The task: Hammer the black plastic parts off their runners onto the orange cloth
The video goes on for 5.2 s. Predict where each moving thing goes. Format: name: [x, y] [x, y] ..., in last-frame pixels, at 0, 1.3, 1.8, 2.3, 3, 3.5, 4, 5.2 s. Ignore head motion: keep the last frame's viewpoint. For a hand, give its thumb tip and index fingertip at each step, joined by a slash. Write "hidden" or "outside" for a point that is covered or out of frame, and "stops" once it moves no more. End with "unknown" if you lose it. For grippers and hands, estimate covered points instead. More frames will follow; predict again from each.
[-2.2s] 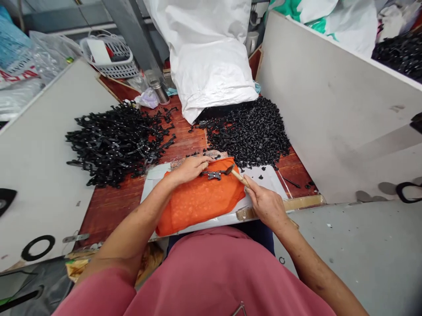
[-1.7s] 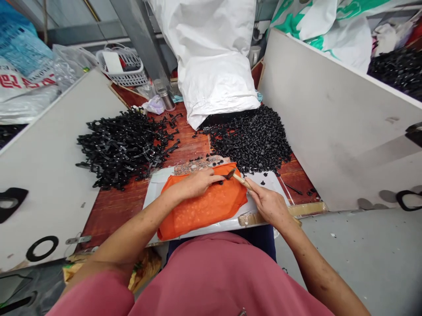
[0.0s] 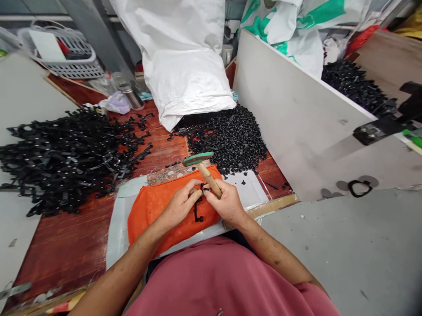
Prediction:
wooden-handled hammer: [209, 179] [222, 191] [223, 192] [223, 192] [223, 192] [218, 174] [208, 171] [283, 192]
black plastic runner strip: [198, 200] [191, 176] [191, 177] [191, 176] [191, 177] [191, 179] [192, 178] hidden
left hand: [202, 190]/[207, 182] [189, 162]/[190, 165] [189, 163]/[190, 166] [189, 162]/[190, 166] [188, 163]/[190, 166] [189, 164]/[191, 167] [188, 164]/[190, 166] [185, 165]/[177, 156]
right hand: [207, 191]/[205, 189] [227, 200]/[223, 198] [227, 200]/[223, 198] [227, 200]/[223, 198] [227, 200]/[223, 197] [226, 185]/[221, 170] [217, 178]/[211, 164] [247, 192]/[252, 177]

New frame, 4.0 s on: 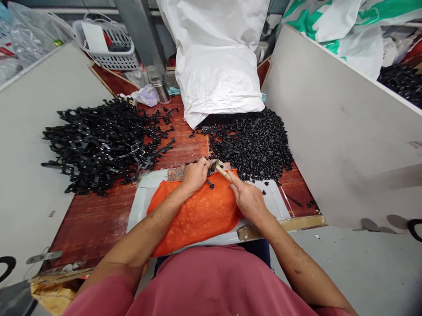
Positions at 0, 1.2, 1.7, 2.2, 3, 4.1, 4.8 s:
wooden-handled hammer: [228, 176] [307, 212] stops
handful of small black plastic parts: hidden hidden hidden [260, 156] [183, 204] [189, 206] [189, 208]
left hand: [207, 166]/[208, 168] [203, 166]/[196, 156] [232, 162]/[229, 160] unknown
right hand: [236, 185]/[231, 170] [266, 205]/[273, 190] [245, 183]/[239, 165] [264, 155]/[260, 146] [184, 196]/[176, 193] [202, 223]/[197, 202] [203, 232]/[194, 219]

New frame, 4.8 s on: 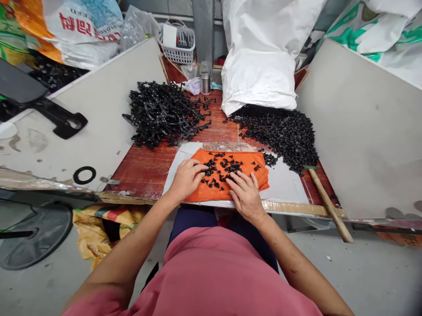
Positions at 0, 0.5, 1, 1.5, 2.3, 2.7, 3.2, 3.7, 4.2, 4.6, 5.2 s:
left hand: [204, 174]/[209, 170] [200, 163]/[203, 162] [200, 153]/[201, 154] [209, 159]/[206, 162] [204, 178]/[203, 180] [207, 183]/[208, 183] [202, 181]/[202, 181] [208, 179]/[208, 182] [216, 179]/[217, 181] [222, 173]/[221, 173] [222, 170]/[220, 175]
right hand: [230, 192]/[224, 180] [216, 180]/[213, 170] [216, 178]/[215, 175] [223, 163]/[218, 158] [217, 179]/[219, 182] [221, 181]/[220, 182] [224, 191]/[223, 193] [234, 176]/[232, 176] [240, 169]/[238, 171] [232, 168]/[232, 173] [232, 167]/[231, 171]

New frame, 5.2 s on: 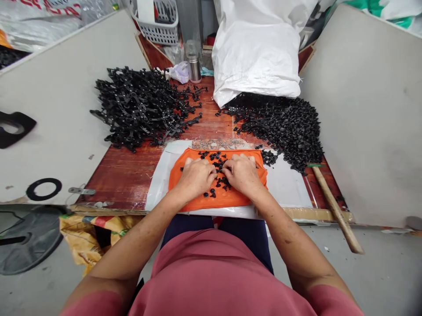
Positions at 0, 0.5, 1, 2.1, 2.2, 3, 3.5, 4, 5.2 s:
handful of small black plastic parts: [218, 171] [220, 168] [217, 168] [222, 168] [223, 168] [227, 171] [227, 169] [228, 167] [215, 163]
left hand: [214, 173]/[212, 177] [219, 183]/[215, 185] [222, 188]/[218, 189] [223, 183]/[222, 187] [220, 183]/[219, 186] [228, 173]/[228, 174] [228, 177]/[227, 183] [233, 177]/[231, 180] [235, 180]/[232, 184]
right hand: [224, 168]/[224, 172] [231, 169]/[229, 171] [231, 173]/[227, 174] [234, 183]/[231, 186] [236, 187]/[233, 189] [236, 179]/[235, 179] [250, 176]/[246, 178] [250, 179]/[247, 176] [245, 169]/[239, 168]

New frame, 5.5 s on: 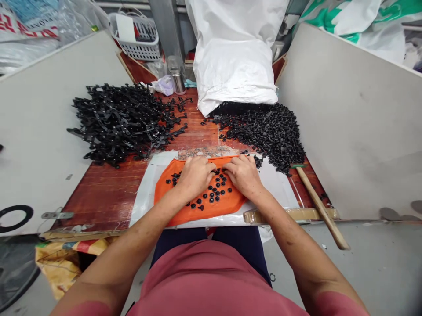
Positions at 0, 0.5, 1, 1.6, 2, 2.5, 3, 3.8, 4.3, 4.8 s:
handful of small black plastic parts: [211, 187] [212, 185] [201, 183] [201, 185] [202, 185] [202, 188] [195, 184] [186, 186] [188, 182] [188, 190]
left hand: [213, 172]/[214, 171] [211, 176]/[207, 183] [189, 159]/[190, 161] [194, 170]/[192, 172] [200, 170]/[199, 172] [198, 178]/[195, 181] [183, 185]/[183, 187] [168, 185]/[172, 185] [170, 190]/[172, 193] [169, 189]/[169, 191]
right hand: [224, 169]/[222, 169] [228, 169]/[225, 171] [226, 176]/[224, 178] [217, 168]/[218, 173] [217, 167]/[219, 171] [206, 168]/[209, 174] [207, 175]/[211, 181] [194, 178]/[194, 182] [178, 190]/[184, 194] [180, 176]/[183, 178]

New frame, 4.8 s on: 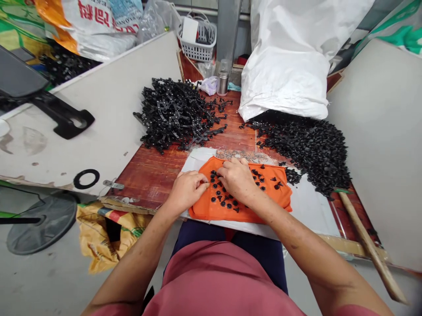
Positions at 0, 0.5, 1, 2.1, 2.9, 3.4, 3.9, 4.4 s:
left hand: [208, 184]/[207, 186] [211, 170]/[214, 171] [213, 163]/[213, 165] [215, 161]/[219, 161] [224, 169]/[223, 171] [223, 172]/[220, 176] [217, 160]/[217, 164] [221, 165]/[219, 168]
right hand: [221, 174]/[222, 177] [218, 166]/[218, 171] [218, 162]/[220, 166] [232, 166]/[231, 169] [232, 166]/[230, 169] [233, 164]/[231, 168] [235, 167]/[234, 171] [225, 159]/[226, 163]

